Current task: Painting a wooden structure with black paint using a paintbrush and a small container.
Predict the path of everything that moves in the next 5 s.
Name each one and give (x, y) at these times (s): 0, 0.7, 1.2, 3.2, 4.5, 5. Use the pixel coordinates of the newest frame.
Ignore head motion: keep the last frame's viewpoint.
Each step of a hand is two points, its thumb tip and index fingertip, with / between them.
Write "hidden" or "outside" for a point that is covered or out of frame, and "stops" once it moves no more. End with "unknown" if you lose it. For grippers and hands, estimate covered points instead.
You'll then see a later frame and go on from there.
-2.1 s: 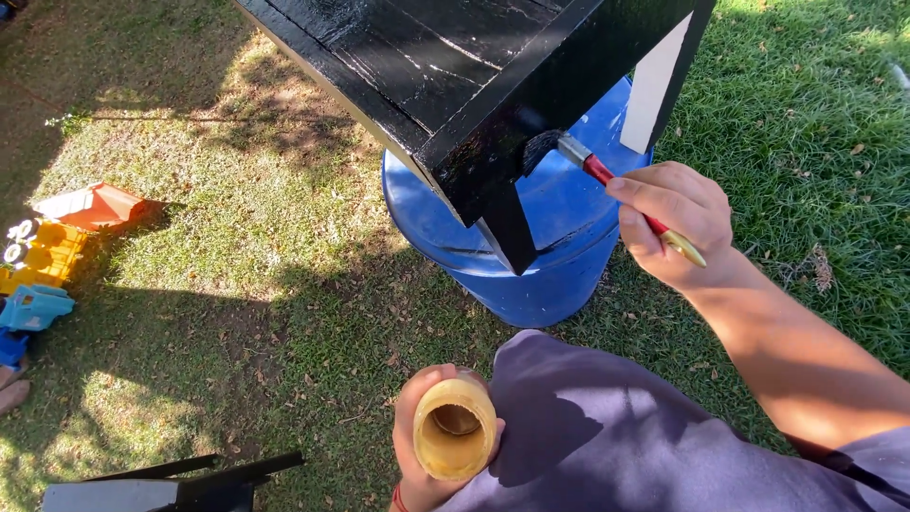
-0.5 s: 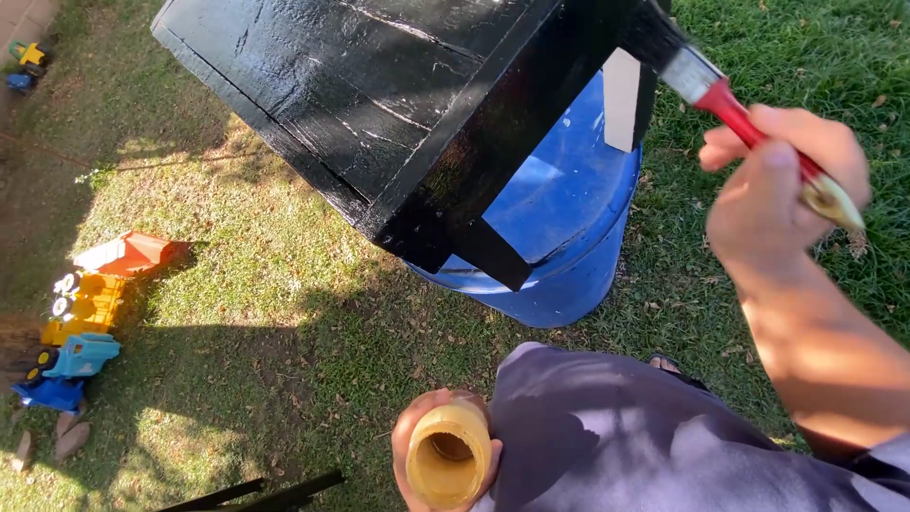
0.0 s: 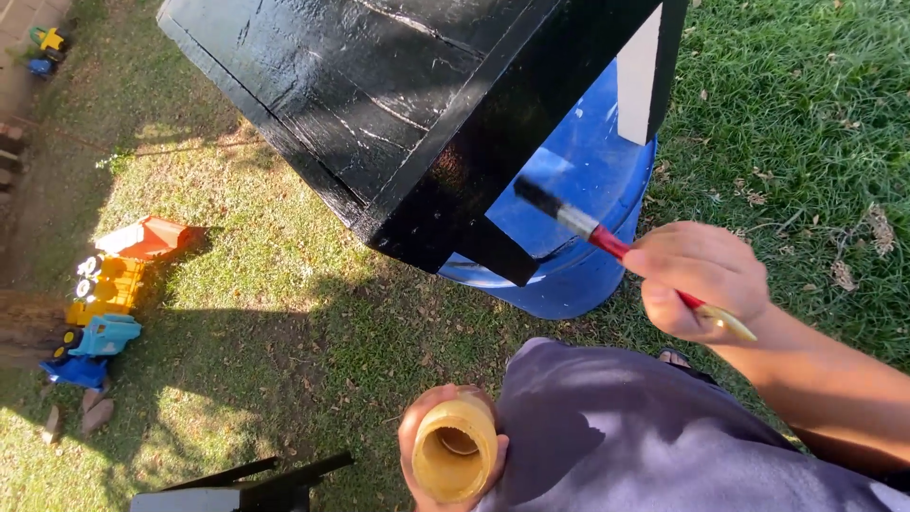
red-handled paintbrush: (620, 250) (583, 196) (534, 280) (486, 293) outside (439, 148)
small yellowish jar: (455, 445) (475, 449) (463, 464) (437, 429) (454, 415) (460, 399)
left hand: (506, 450)/(439, 397) (527, 450)/(458, 401) (516, 463)/(436, 414) (479, 431)/(429, 382) (496, 418)/(447, 375) (493, 408)/(455, 366)
right hand: (655, 277)/(634, 264) (608, 214)/(591, 217) (575, 292)/(554, 288) (577, 283)/(513, 291) outside (437, 108)/(429, 137)

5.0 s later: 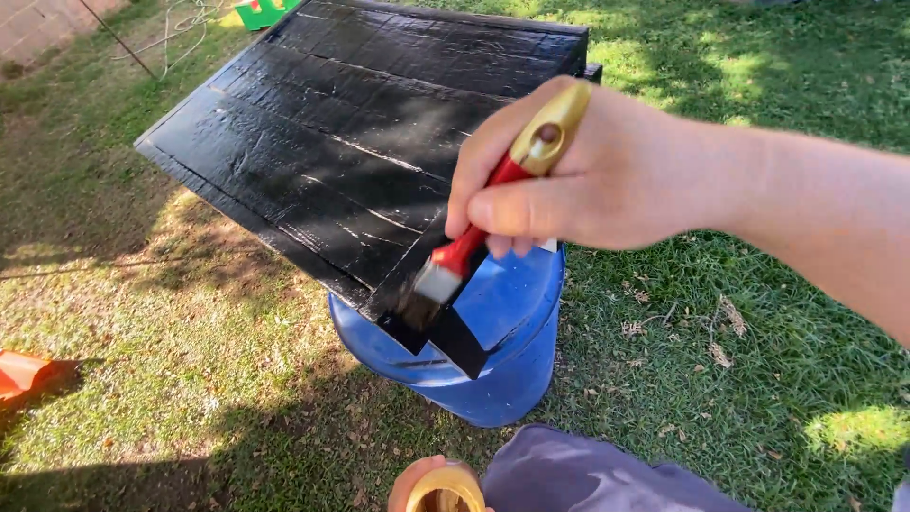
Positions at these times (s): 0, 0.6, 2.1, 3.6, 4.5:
red-handled paintbrush: (476, 230) (659, 55) (673, 154) (594, 199) (618, 143)
small yellowish jar: (445, 495) (487, 462) (557, 457) outside outside
left hand: (483, 494)/(434, 461) (528, 461)/(463, 434) (602, 445)/(521, 426) outside outside
right hand: (480, 204)/(465, 225) (681, 41)/(661, 49) (698, 177)/(667, 176) (626, 216)/(593, 219) (642, 157)/(625, 169)

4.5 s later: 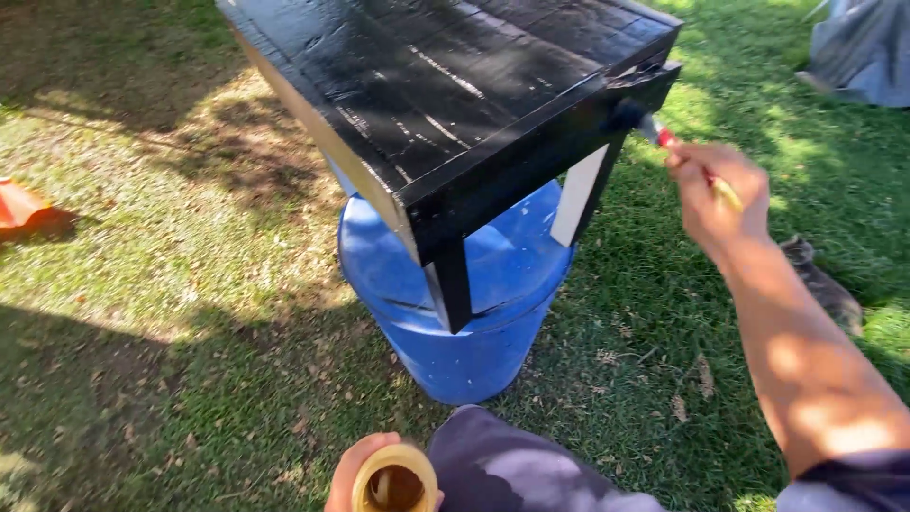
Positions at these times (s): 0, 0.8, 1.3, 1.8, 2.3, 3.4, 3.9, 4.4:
red-handled paintbrush: (671, 144) (624, 182) (633, 163) (528, 257) (546, 224) (633, 151) hidden hidden
small yellowish jar: (395, 484) (406, 462) (407, 493) (406, 484) (408, 473) (423, 501) (367, 490) (377, 470)
left hand: (445, 489)/(387, 438) (393, 461)/(388, 440) (456, 489)/(395, 451) (453, 488)/(397, 444) (436, 474)/(393, 440) (467, 498)/(399, 446) (390, 474)/(313, 455) (385, 452)/(325, 429)
right hand: (689, 162)/(668, 171) (637, 196)/(614, 199) (651, 173)/(629, 178) (547, 275)/(520, 268) (566, 238)/(543, 231) (629, 176)/(613, 178) unknown

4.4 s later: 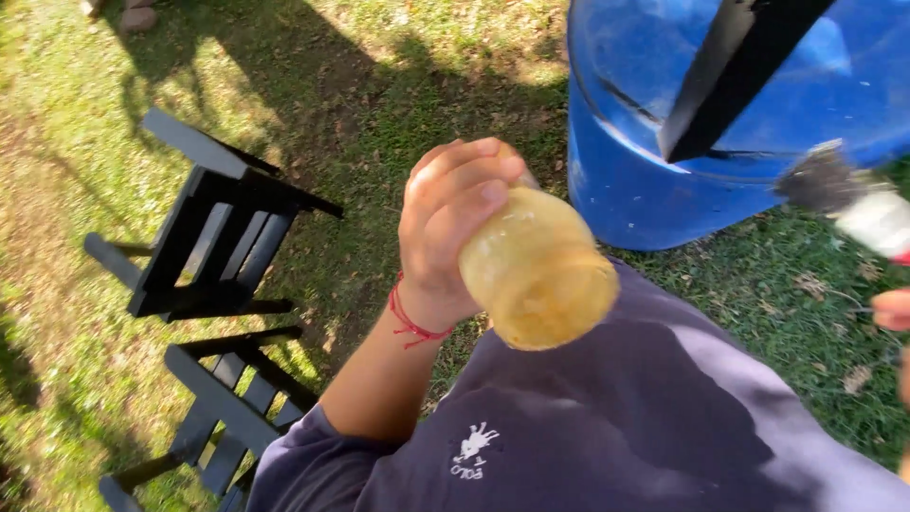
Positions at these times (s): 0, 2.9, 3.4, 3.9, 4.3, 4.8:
red-handled paintbrush: hidden outside outside outside (869, 198) outside
small yellowish jar: (535, 263) outside outside outside (894, 326) (716, 294)

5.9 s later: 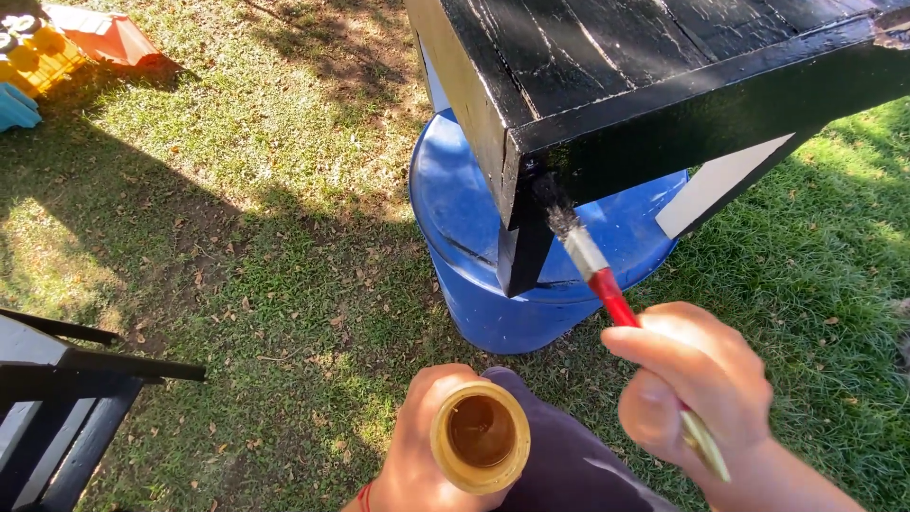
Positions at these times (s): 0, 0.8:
left hand: (510, 448)/(496, 420) (515, 452)/(491, 391)
right hand: (646, 377)/(611, 332) (607, 335)/(581, 311)

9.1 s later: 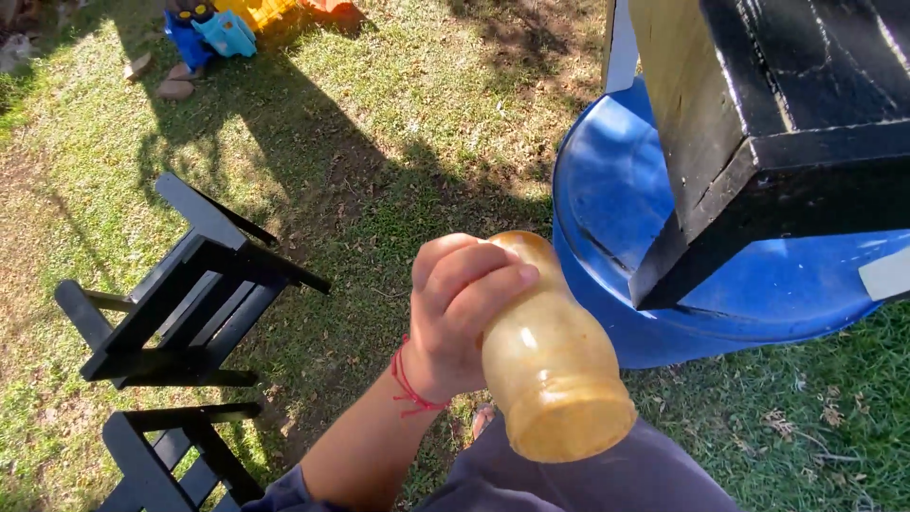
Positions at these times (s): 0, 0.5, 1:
small yellowish jar: (552, 356) (552, 333) (524, 350)
left hand: (547, 312)/(532, 279) (574, 329)/(546, 278) (541, 362)/(516, 307)

